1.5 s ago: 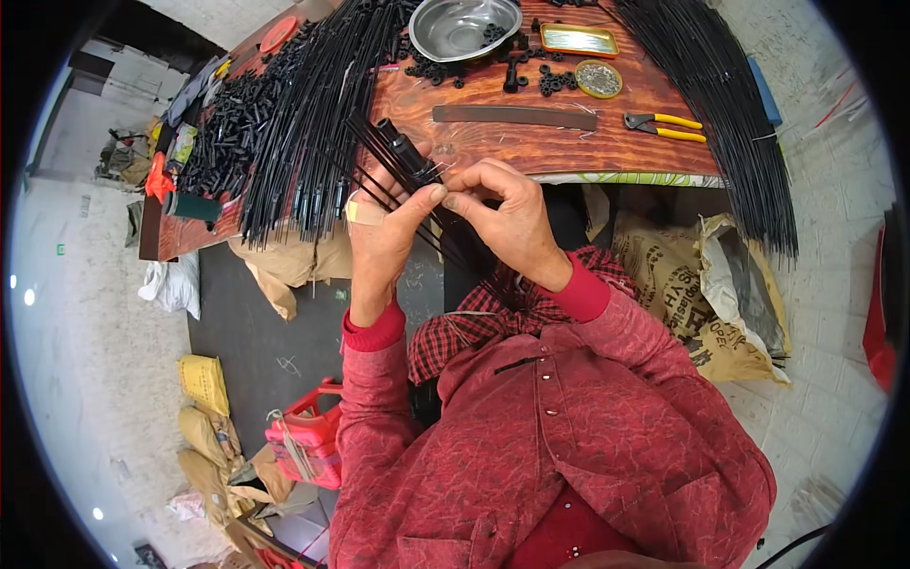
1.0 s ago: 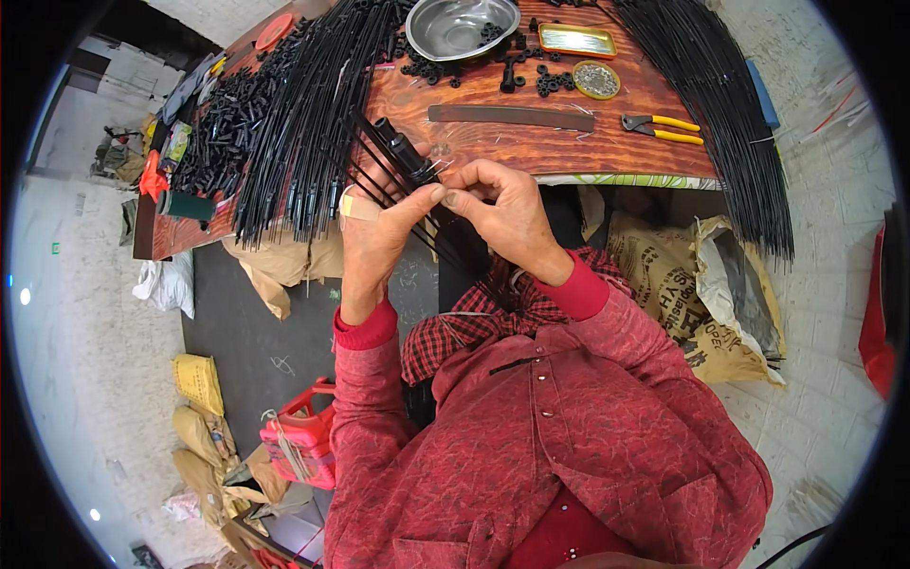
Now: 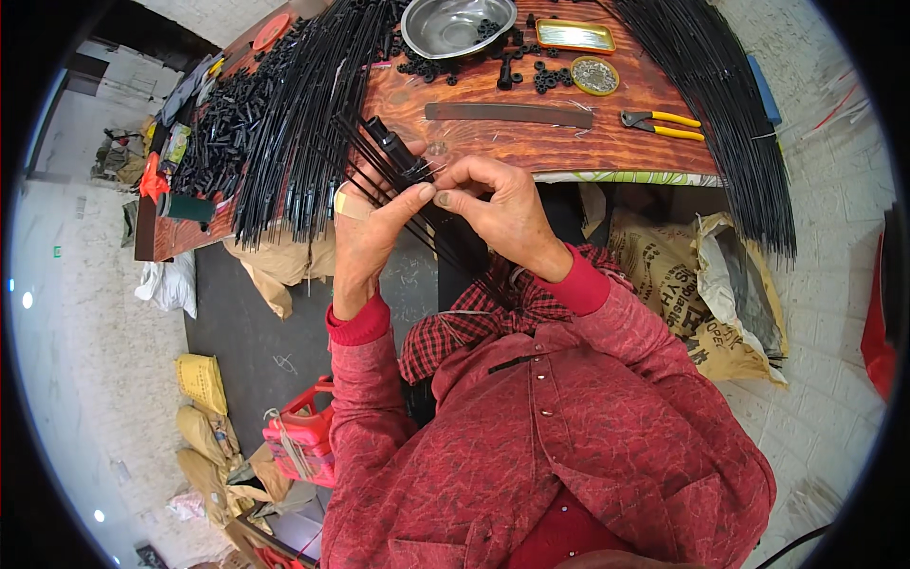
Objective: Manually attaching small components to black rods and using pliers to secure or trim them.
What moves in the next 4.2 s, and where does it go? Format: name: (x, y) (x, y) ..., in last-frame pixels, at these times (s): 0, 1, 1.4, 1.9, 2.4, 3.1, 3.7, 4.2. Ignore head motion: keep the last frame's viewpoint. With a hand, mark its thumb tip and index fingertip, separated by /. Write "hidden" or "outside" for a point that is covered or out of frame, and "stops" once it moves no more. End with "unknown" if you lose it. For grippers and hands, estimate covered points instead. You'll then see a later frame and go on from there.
black umbrella rib bundle with plastic hub: (418, 178) (417, 179) (412, 189) (409, 198) (412, 187) (416, 192) (417, 197) (428, 196)
left hand: (431, 186)/(418, 148) (435, 188)/(421, 155) (428, 201)/(413, 163) (424, 210)/(407, 164) (422, 199)/(407, 160) (426, 204)/(411, 163) (436, 207)/(423, 169) (441, 207)/(427, 166)
right hand: (443, 199)/(444, 189) (441, 201)/(449, 191) (434, 213)/(445, 199) (431, 219)/(442, 207) (440, 212)/(448, 199) (442, 212)/(453, 203) (441, 217)/(455, 203) (449, 213)/(462, 197)

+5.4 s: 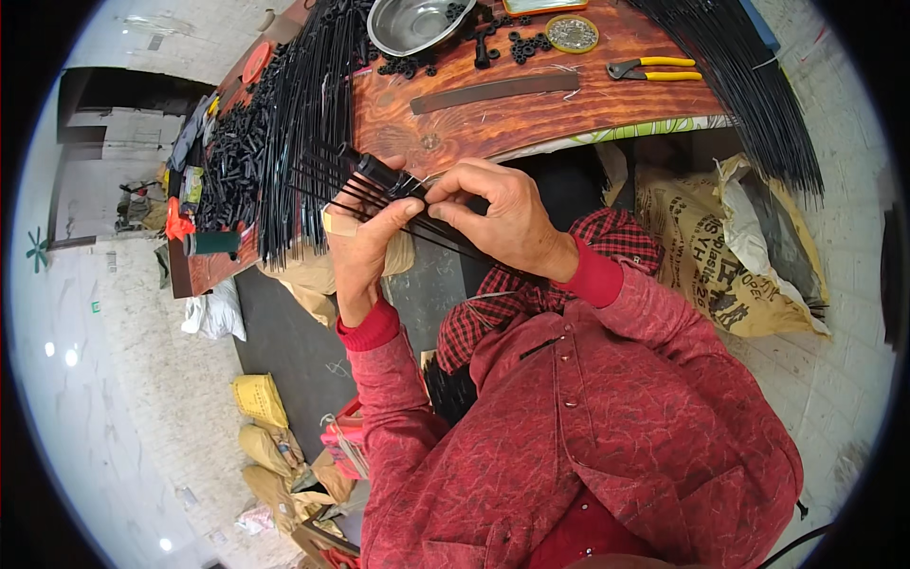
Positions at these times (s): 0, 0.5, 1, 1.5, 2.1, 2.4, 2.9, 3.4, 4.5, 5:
black umbrella rib bundle with plastic hub: (407, 191) (409, 189) (414, 182) (422, 173) (465, 151) (480, 139) (494, 129) (463, 136) (455, 133) (454, 137)
left hand: (418, 200)/(397, 162) (424, 199)/(403, 156) (426, 191)/(408, 149) (440, 176)/(425, 143) (481, 160)/(465, 121) (503, 144)/(488, 104) (500, 140)/(493, 97) (458, 144)/(456, 111) (455, 139)/(449, 120) (453, 146)/(447, 124)
right hand: (440, 211)/(442, 197) (443, 205)/(444, 195) (446, 201)/(447, 189) (454, 188)/(461, 178) (485, 175)/(496, 159) (498, 160)/(511, 156) (509, 148)/(520, 143) (478, 155)/(487, 151) stops

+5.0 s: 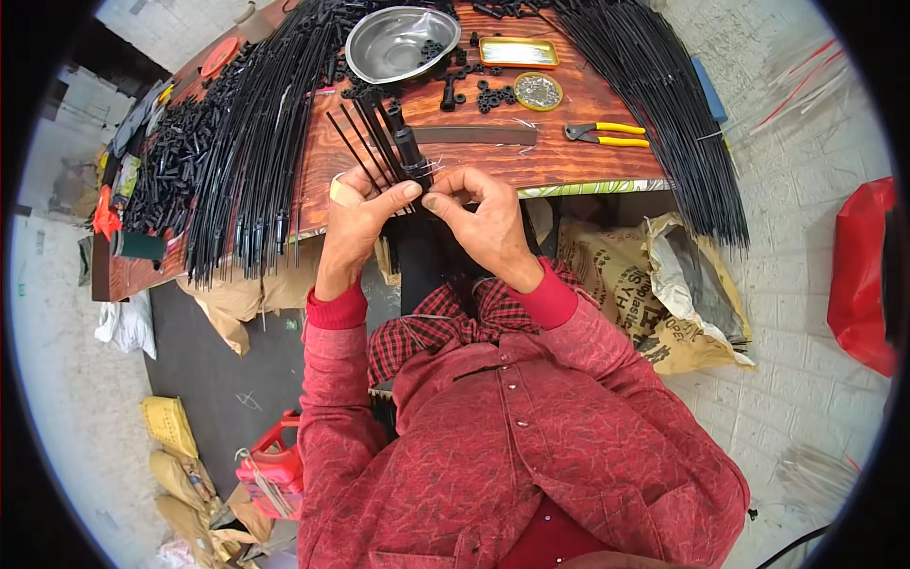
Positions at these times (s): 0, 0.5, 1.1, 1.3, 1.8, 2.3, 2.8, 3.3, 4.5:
black umbrella rib bundle with plastic hub: (418, 175) (415, 183) (411, 191) (403, 199) (367, 208) (332, 278) (392, 258) (391, 236) (380, 206)
left hand: (417, 184)/(413, 162) (424, 193)/(416, 162) (423, 203)/(416, 170) (414, 212)/(402, 173) (383, 220)/(365, 181) (338, 276)/(308, 221) (411, 272)/(400, 239) (401, 249)/(393, 213) (394, 215)/(384, 189)
right hand: (431, 197)/(441, 193) (428, 205)/(446, 199) (429, 213)/(442, 209) (423, 224)/(439, 213) (457, 258)/(462, 259) (477, 309)/(480, 306) (494, 337)/(499, 333) (453, 262)/(449, 251) (413, 212)/(410, 193)

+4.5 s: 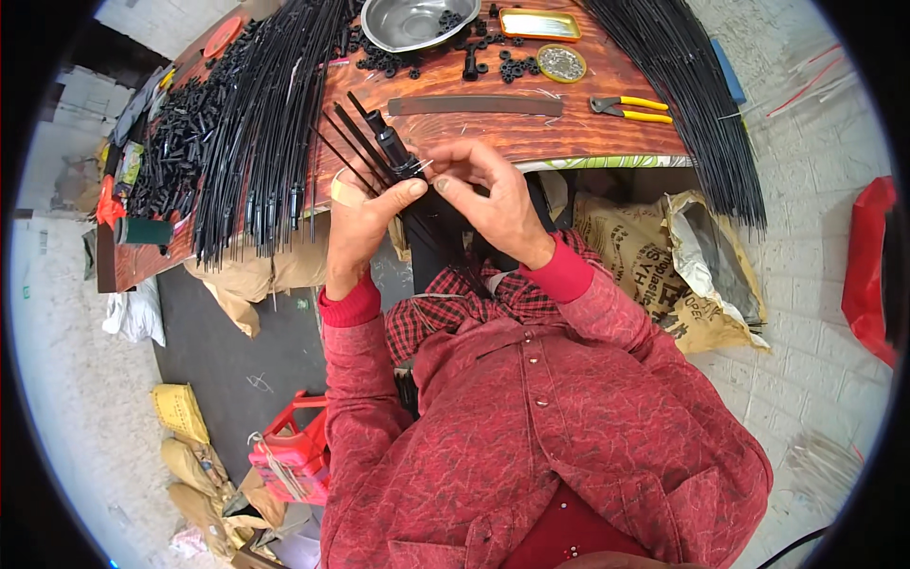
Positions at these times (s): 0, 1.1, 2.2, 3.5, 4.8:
black umbrella rib bundle with plastic hub: (408, 174) (431, 165) (437, 168) (424, 185) (440, 169)
left hand: (423, 182)/(411, 156) (444, 178)/(430, 149) (453, 183)/(440, 150) (444, 196)/(432, 146) (459, 177)/(446, 149)
right hand: (443, 180)/(439, 160) (479, 171)/(467, 157) (481, 172)/(466, 171) (447, 183)/(445, 176) (461, 171)/(466, 166)

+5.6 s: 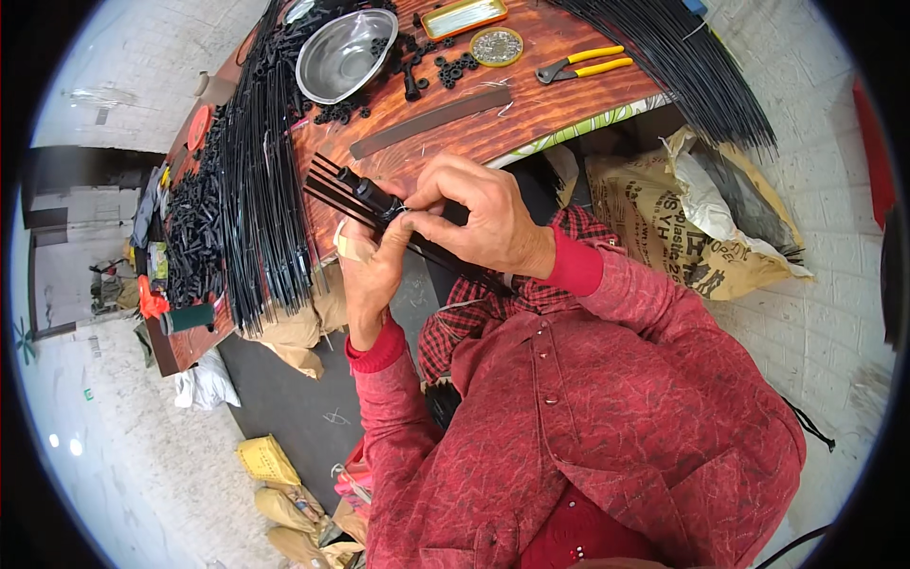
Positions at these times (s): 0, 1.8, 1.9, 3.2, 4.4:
black umbrella rib bundle with plastic hub: (391, 215) (405, 216) (406, 214) (424, 212) (430, 242)
yellow-handled pliers: (579, 65) (581, 85) (578, 89) (510, 172) (531, 233)
left hand: (412, 210)/(398, 192) (422, 217)/(413, 194) (424, 213)/(416, 191) (445, 214)/(439, 195) (456, 247)/(448, 215)
right hand: (418, 220)/(422, 202) (574, 93)/(577, 102) (570, 105)/(573, 114) (523, 196)/(526, 159) (521, 225)/(577, 261)

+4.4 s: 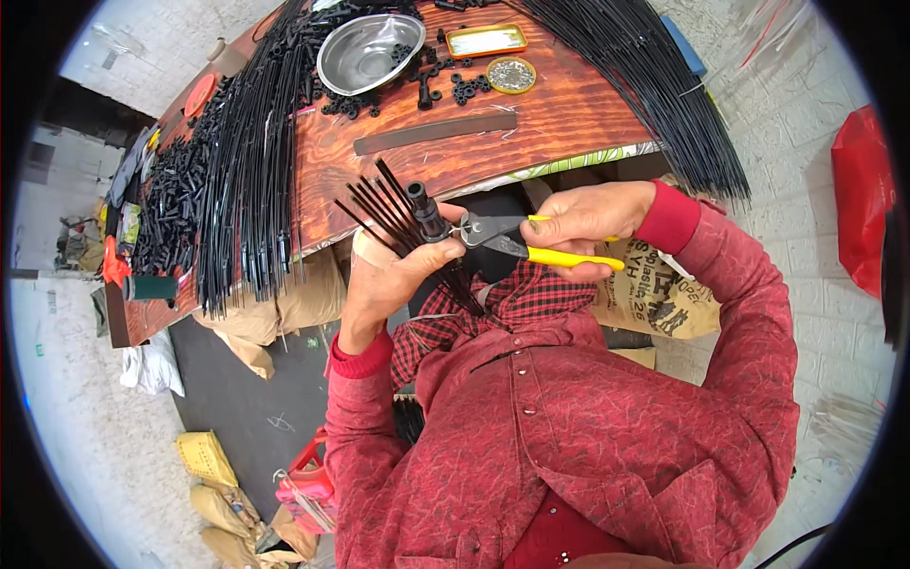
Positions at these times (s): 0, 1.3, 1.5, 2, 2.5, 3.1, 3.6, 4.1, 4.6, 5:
black umbrella rib bundle with plastic hub: (434, 236) (423, 217) (430, 222) (417, 225) (421, 226) (418, 223) (413, 229) (404, 234) (379, 237) (378, 243)
yellow-handled pliers: (532, 239) (516, 194) (527, 223) (513, 225) (513, 219) (507, 218) (501, 221) (496, 229) (481, 225) (473, 237)
left hand: (459, 244)/(455, 214) (447, 225)/(436, 199) (455, 235)/(444, 204) (441, 237)/(431, 203) (447, 239)/(437, 203) (444, 235)/(434, 204) (437, 239)/(430, 209) (424, 250)/(416, 210) (388, 250)/(381, 210) (385, 254)/(373, 212)
right hand: (528, 228)/(568, 272) (554, 225)/(551, 174) (552, 209)/(576, 259) (547, 212)/(555, 242) (556, 254)/(545, 217) (553, 227)/(518, 208) (537, 230)/(525, 235) (513, 241)/(520, 253) (502, 235)/(505, 247) (500, 250)/(494, 257)

